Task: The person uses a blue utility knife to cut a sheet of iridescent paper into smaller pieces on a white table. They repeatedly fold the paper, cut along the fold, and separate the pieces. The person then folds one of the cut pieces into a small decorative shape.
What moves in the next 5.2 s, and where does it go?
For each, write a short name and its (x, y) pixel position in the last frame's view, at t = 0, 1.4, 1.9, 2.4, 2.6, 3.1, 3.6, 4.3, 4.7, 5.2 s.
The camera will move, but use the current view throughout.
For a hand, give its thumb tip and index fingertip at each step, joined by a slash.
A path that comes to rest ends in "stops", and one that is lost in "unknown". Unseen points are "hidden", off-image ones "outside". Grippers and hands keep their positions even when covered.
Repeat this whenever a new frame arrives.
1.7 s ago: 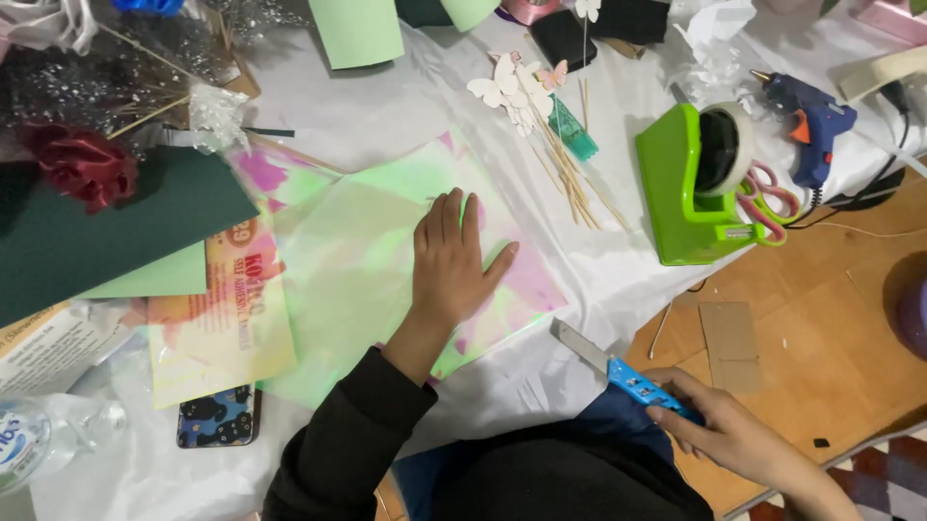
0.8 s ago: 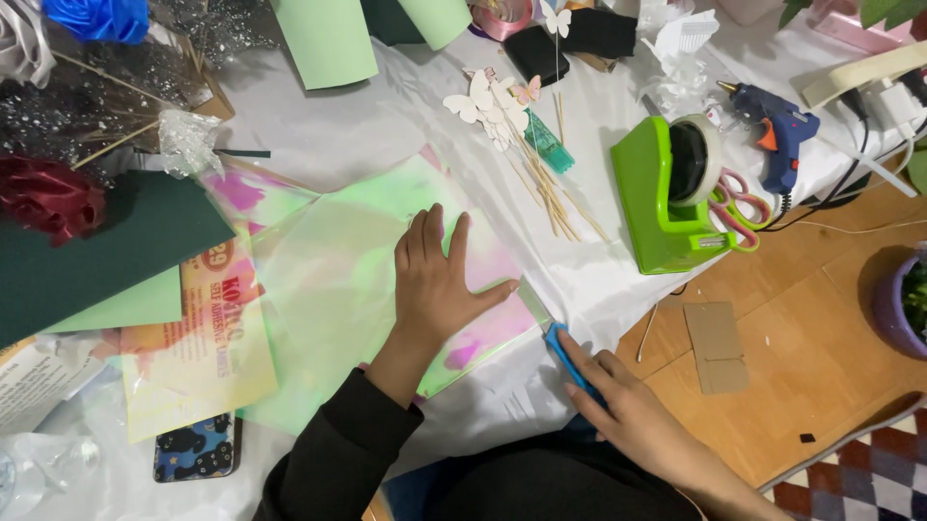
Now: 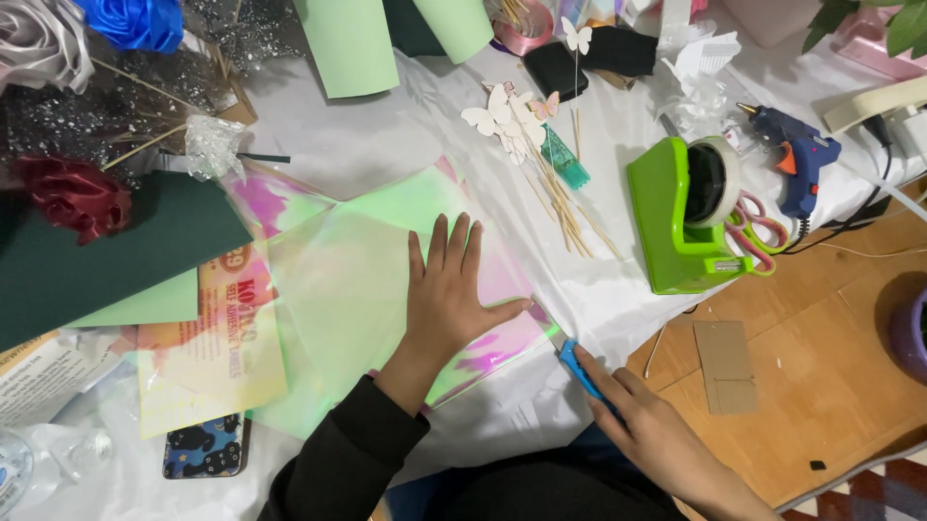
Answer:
blue utility knife: (582, 370) (573, 338) (557, 317) (543, 308) (543, 307) (549, 306) (529, 275) (510, 237) (504, 230) (510, 242)
iridescent film sheet: (406, 287) (407, 289) (405, 288) (406, 284) (406, 286) (408, 288) (409, 289) (412, 291) (413, 291) (424, 299)
left hand: (532, 304)/(477, 226) (530, 304)/(475, 225) (530, 303)/(472, 224) (518, 282)/(473, 222) (521, 286)/(471, 224) (524, 293)/(469, 223) (526, 295)/(469, 222) (526, 297)/(470, 224) (524, 293)/(470, 222) (485, 211)/(469, 199)
right hand: (591, 405)/(577, 346) (589, 373)/(571, 315) (568, 352)/(555, 295) (548, 344)/(541, 286) (550, 341)/(542, 285) (559, 344)/(547, 285) (533, 311)/(526, 253) (521, 266)/(509, 225) (517, 255)/(505, 220) (526, 267)/(512, 228)

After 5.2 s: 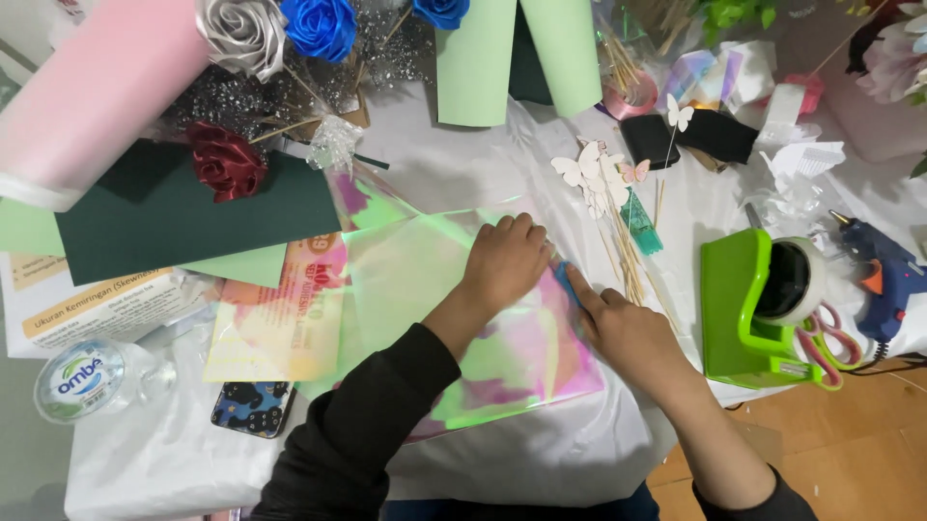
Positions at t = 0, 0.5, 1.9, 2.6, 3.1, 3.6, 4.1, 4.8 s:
blue utility knife: (571, 289) (562, 277) (560, 266) (559, 257) (552, 245) (544, 230) (655, 241) (691, 271)
left hand: (550, 253)/(536, 239) (542, 242)/(537, 212) (541, 242)/(534, 204) (537, 239)/(533, 202) (538, 241)/(534, 204) (537, 241)/(533, 199) (529, 238)/(524, 192) (533, 250)/(535, 208)
right hand: (582, 317)/(575, 277) (578, 314)/(567, 267) (586, 294)/(561, 251) (572, 283)/(561, 241) (562, 277)/(555, 235) (547, 250)/(545, 213) (655, 260)/(696, 213) (539, 399)/(549, 328)

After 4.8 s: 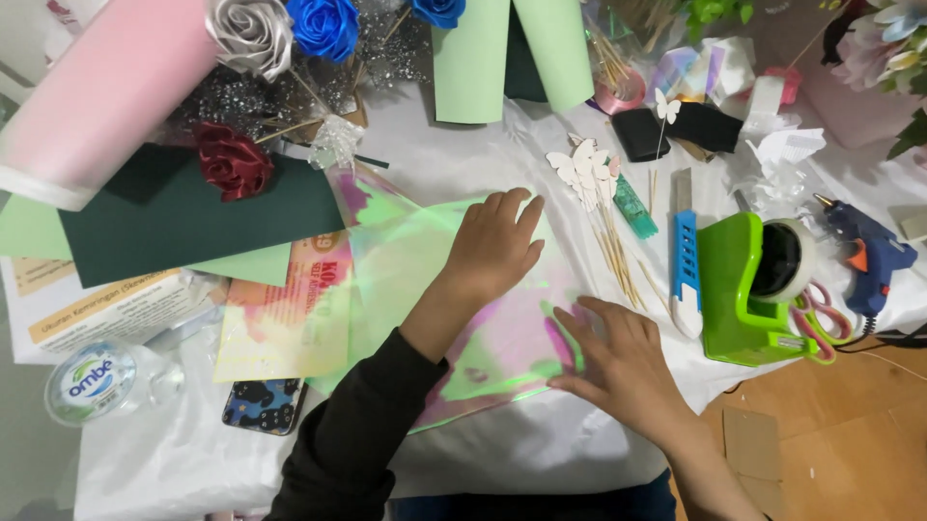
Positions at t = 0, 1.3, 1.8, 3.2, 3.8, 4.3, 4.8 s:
iridescent film sheet: (475, 311) (618, 256) (746, 216) (569, 353) (560, 367) (561, 352) (567, 367)
iridescent film cut piece: hidden (483, 300) (414, 254) (420, 232) stops
left hand: (536, 240)/(536, 199) (433, 367)/(382, 333) (371, 315)/(379, 283) (466, 359)/(465, 321) (533, 377)/(495, 315) (547, 387)/(531, 331) (550, 373)/(510, 314)
right hand: (549, 383)/(556, 313) (708, 318)/(711, 296) (773, 337)/(770, 318) (646, 372)/(713, 292) (593, 381)/(579, 339) (577, 393)/(577, 355) (576, 384)/(581, 343)

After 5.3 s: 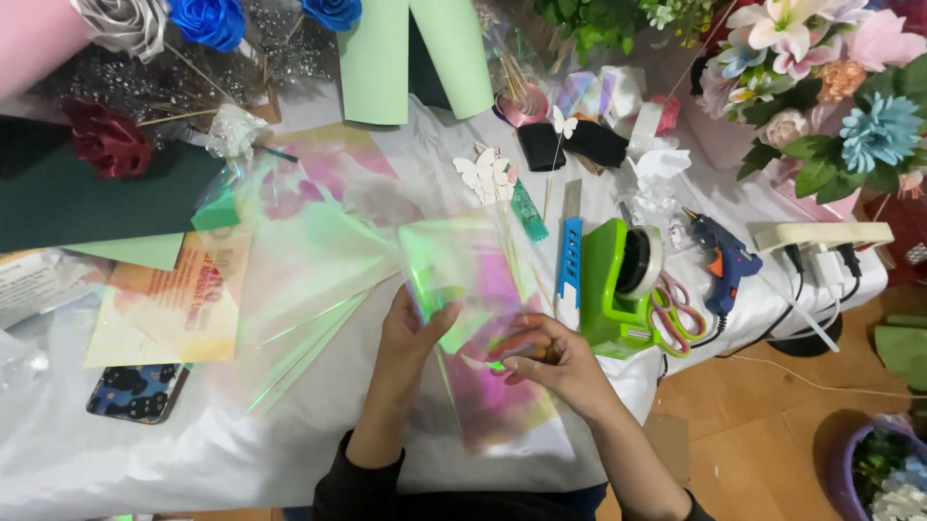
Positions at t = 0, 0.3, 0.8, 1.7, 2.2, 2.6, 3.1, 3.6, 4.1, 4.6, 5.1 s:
iridescent film sheet: (478, 326) (451, 308) (419, 363) (435, 377) (437, 372) (430, 367) (432, 366) (448, 357) (416, 320) (402, 321) (401, 318)
left hand: (457, 305)/(435, 271) (425, 281)/(417, 277) (336, 338)/(341, 291) (282, 353)/(305, 340) (294, 346)/(307, 344) (293, 349)/(306, 350) (298, 351)/(308, 344) (312, 368)/(321, 366) (381, 423)/(378, 424) stops
right hand: (504, 366)/(507, 325) (512, 343)/(508, 338) (502, 379)/(490, 360) (559, 330)/(564, 317) (535, 324)/(538, 322) (534, 320)/(536, 316) (533, 321)/(538, 317) (537, 297)/(542, 291) (375, 215)/(386, 206) (340, 241)/(348, 233) (339, 240)/(341, 214)

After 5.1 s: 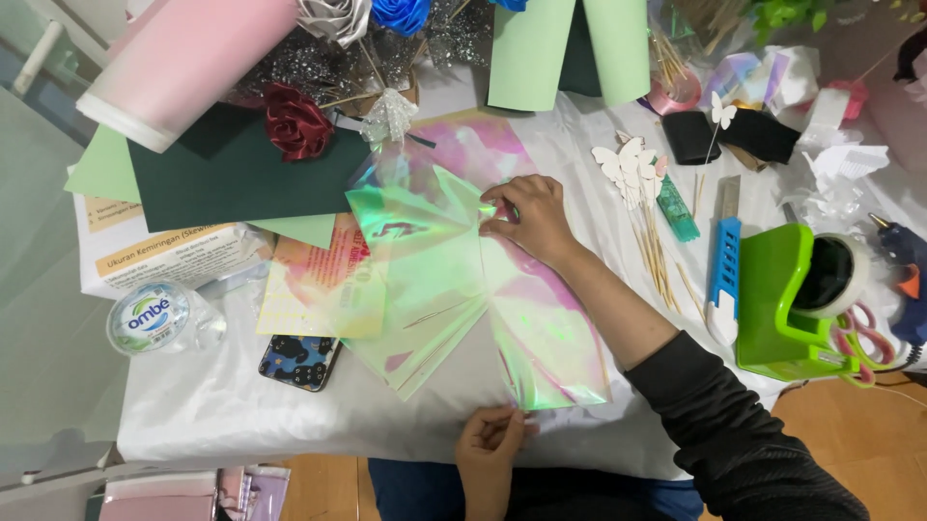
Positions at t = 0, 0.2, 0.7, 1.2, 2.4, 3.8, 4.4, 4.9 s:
left hand: (517, 414)/(518, 413) (507, 421)/(497, 431) (507, 305)/(500, 267) (564, 298)/(536, 249) (567, 316)/(549, 242) (563, 234)/(565, 216) (567, 236)/(568, 219) (567, 234)/(565, 227)
right hand: (480, 230)/(485, 204) (481, 230)/(484, 205) (480, 231)/(481, 199) (521, 176)/(515, 165) (585, 262)/(572, 238) (567, 248)/(575, 214) (579, 273)/(579, 245) (592, 308)/(590, 286)

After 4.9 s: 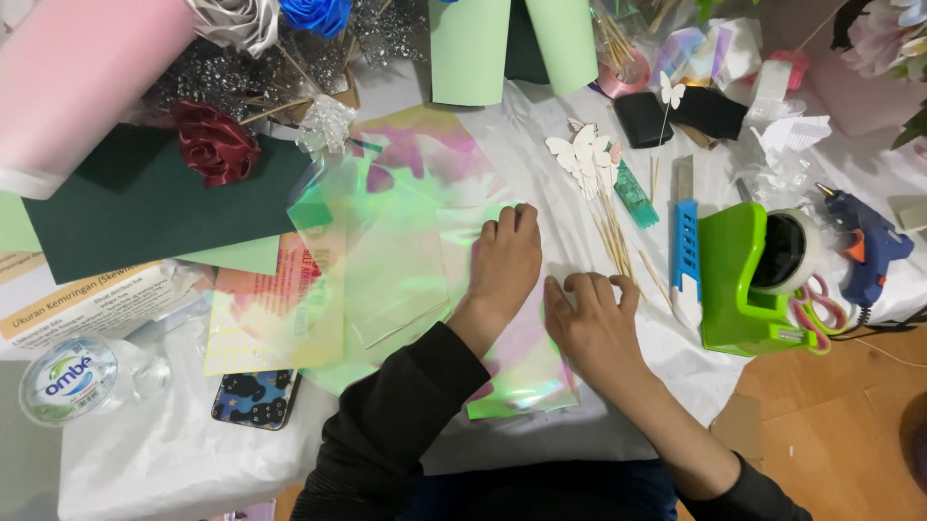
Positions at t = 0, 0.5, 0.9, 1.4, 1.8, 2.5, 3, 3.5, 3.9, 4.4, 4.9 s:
blue utility knife: (685, 242) (685, 242) (685, 242) (685, 242) (685, 242) (673, 227) (691, 375) (630, 498) stops
left hand: (525, 232)/(523, 224) (519, 237)/(520, 230) (514, 241)/(521, 227) (504, 240)/(518, 235) (511, 243)/(523, 207) (547, 240)/(522, 235) (546, 253)/(527, 236) (551, 261)/(525, 245) (547, 262)/(526, 237) stops
right hand: (557, 305)/(553, 283) (578, 370)/(574, 355) (585, 394)/(575, 382) (582, 408)/(591, 398) (627, 417)/(609, 387) (671, 249)/(690, 207) (669, 399)/(692, 401) outside/(611, 500) outside/(612, 509) (621, 518)/(618, 511) (624, 520)/(619, 513)

